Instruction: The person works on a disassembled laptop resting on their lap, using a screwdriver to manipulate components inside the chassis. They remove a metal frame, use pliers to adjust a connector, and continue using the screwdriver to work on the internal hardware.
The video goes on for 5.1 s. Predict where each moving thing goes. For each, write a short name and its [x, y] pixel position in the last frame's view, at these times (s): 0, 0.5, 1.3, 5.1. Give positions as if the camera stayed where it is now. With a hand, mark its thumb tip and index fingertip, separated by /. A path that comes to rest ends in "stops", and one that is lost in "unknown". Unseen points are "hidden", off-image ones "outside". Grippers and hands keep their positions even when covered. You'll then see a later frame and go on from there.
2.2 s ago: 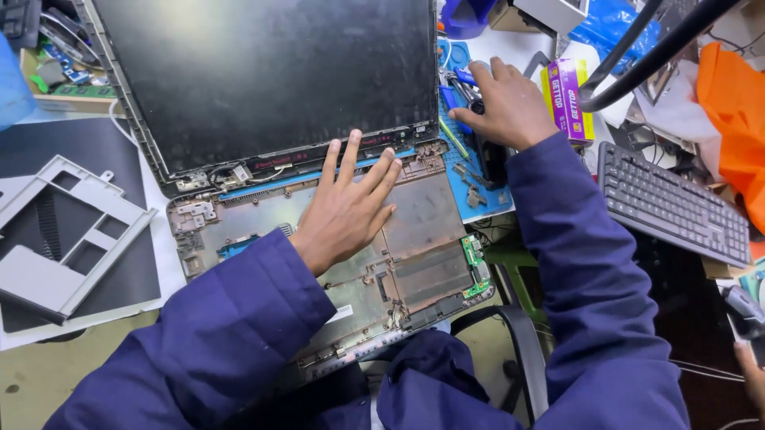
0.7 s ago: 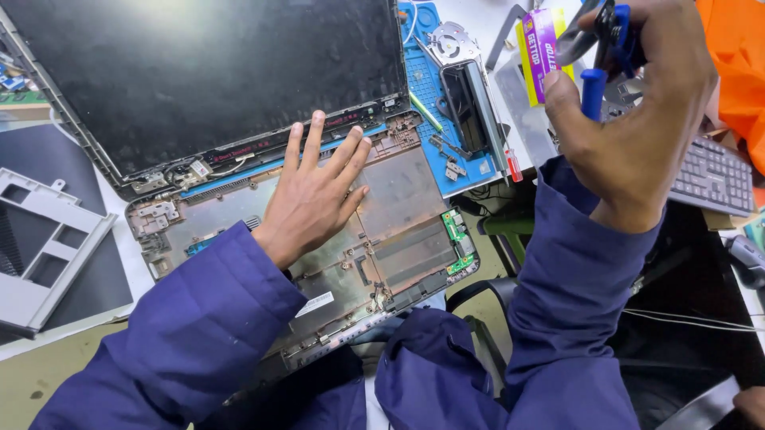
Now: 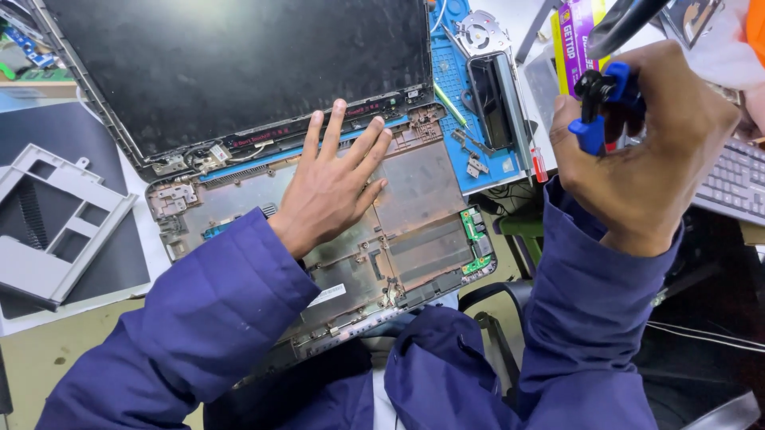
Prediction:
blue-handled pliers: [598, 102] [580, 105] [567, 106] hidden
right hand: [566, 92]/[604, 91] [535, 104]/[585, 80] [528, 110]/[575, 84] unknown

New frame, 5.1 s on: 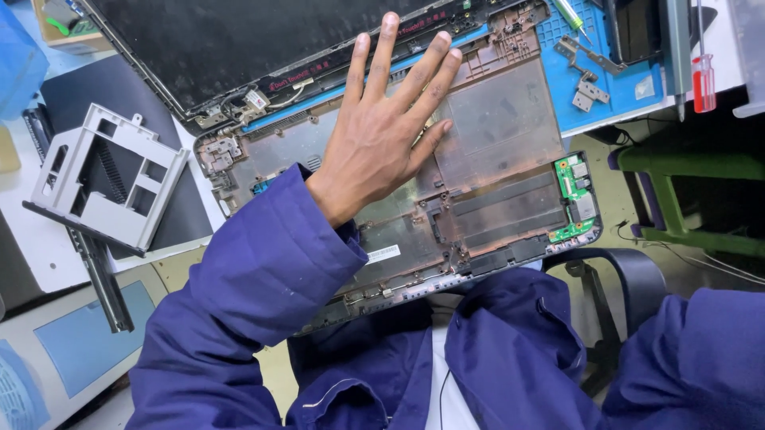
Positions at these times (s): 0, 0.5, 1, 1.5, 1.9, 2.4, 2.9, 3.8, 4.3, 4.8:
blue-handled pliers: hidden hidden hidden [494, 209] [475, 218] [613, 117] outside outside stops
dark grey electric screwdriver: [678, 50] [678, 50] [678, 50] [678, 50] [678, 50] [678, 50] [663, 25] [649, 3] [650, 36] [61, 72]
left hand: [452, 120]/[461, 55] [452, 123]/[459, 58] [455, 125]/[456, 56] [456, 125]/[452, 51] [368, 231]/[349, 164] [338, 283]/[325, 218] [334, 287]/[322, 222] [333, 287]/[321, 224] [348, 279]/[333, 218] [360, 263]/[345, 207]

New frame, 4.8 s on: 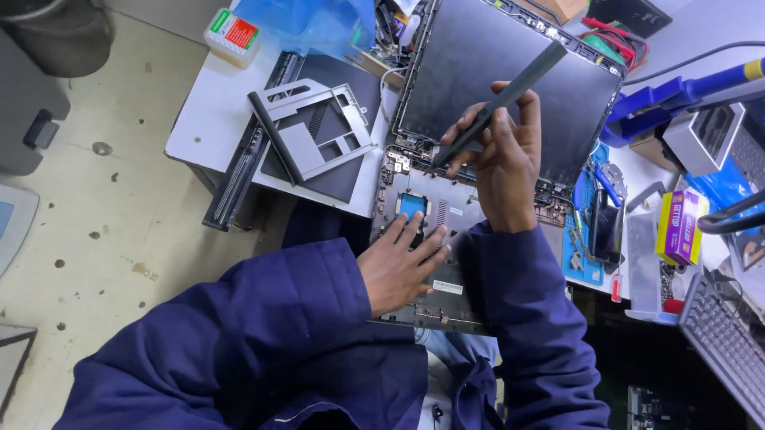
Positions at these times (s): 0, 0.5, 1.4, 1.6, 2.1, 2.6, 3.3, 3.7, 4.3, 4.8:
dark grey electric screwdriver: [500, 104] [452, 121] [452, 114] [439, 115] [430, 117] [429, 112] [428, 121] stops
right hand: [500, 111]/[501, 88] [432, 138]/[442, 106] [435, 127]/[451, 89] [422, 128]/[437, 91] [416, 129]/[421, 109] [415, 127]/[421, 112] [415, 133]/[421, 116] [415, 129]/[422, 111] [414, 131]/[420, 113] [408, 130]/[416, 116]

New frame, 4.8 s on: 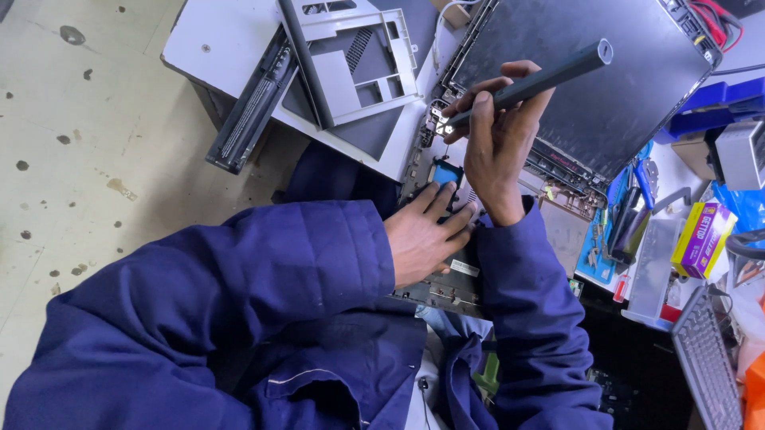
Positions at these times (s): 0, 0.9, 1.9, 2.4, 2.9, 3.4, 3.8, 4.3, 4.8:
right hand: [486, 90]/[501, 74] [479, 92]/[490, 86] [522, 66]/[555, 65] [530, 76]/[565, 35] [534, 90]/[547, 68] [504, 80]/[527, 69] [487, 92]/[496, 81] [505, 90]/[540, 35] [491, 88]/[571, 40]

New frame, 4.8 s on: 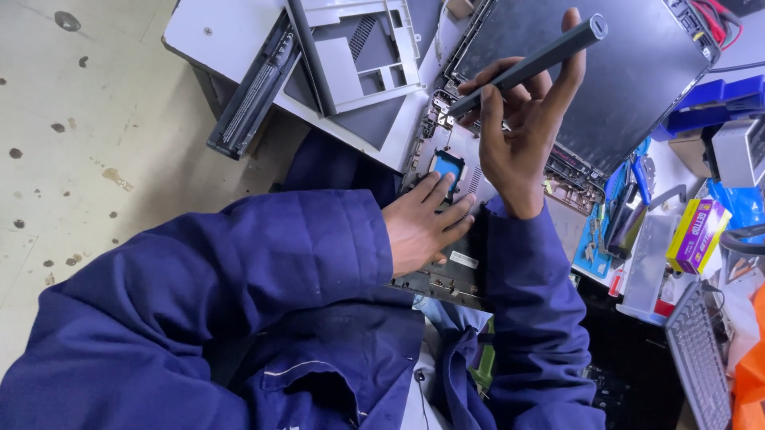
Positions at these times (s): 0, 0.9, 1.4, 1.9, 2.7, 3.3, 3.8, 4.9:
dark grey electric screwdriver: [527, 68] [528, 72] [534, 75] [535, 74] [542, 71] [508, 120] [465, 229] [459, 233]
left hand: [445, 264]/[473, 218] [436, 127]/[444, 114] [428, 111]/[468, 81] [421, 116]/[463, 69] [416, 111]/[465, 91] [436, 118]/[441, 118] [430, 116]/[434, 112] [420, 120]/[435, 111]
right hand: [492, 78]/[572, 28] [493, 87]/[563, 38] [496, 88]/[560, 40] [498, 88]/[565, 40] [523, 91]/[525, 77] [503, 141]/[517, 134] [480, 231]/[484, 192] [473, 226]/[477, 198]

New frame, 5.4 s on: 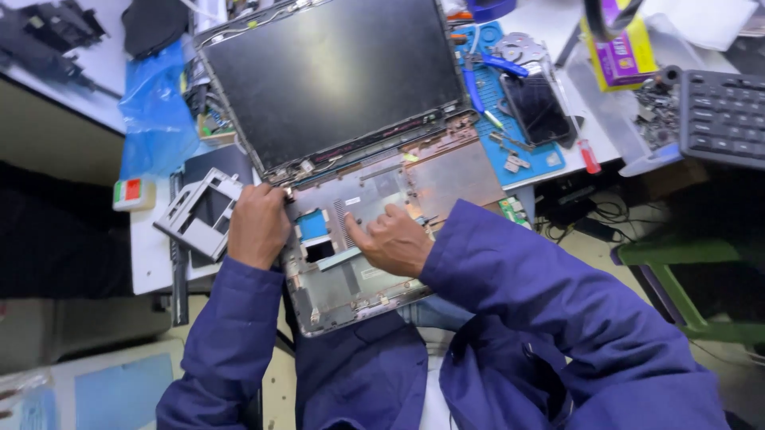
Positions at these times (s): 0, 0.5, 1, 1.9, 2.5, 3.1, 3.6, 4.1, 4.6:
dark grey electric screwdriver: [355, 252] [358, 251] [360, 252] [571, 135] [594, 136] [442, 307] [429, 316] [457, 284] [551, 166]
red-handled thin screwdriver: [577, 131] [577, 131] [577, 131] hidden hidden [381, 247] [381, 264] [418, 236] [515, 121]
left hand: [276, 208]/[281, 202] [273, 208]/[273, 200] [313, 244]/[320, 247] [376, 297]/[373, 298] [366, 284]/[368, 283] [336, 257]/[339, 259] [340, 253]/[340, 258] [342, 261]/[344, 258] [393, 320]/[392, 293]
right hand: [365, 241]/[345, 218] [365, 241]/[342, 218] [365, 242]/[344, 220] [584, 154]/[583, 129] [587, 150]/[590, 138] [436, 309]/[427, 291] [432, 318]/[419, 298] [449, 282]/[441, 267] [540, 178]/[551, 169]

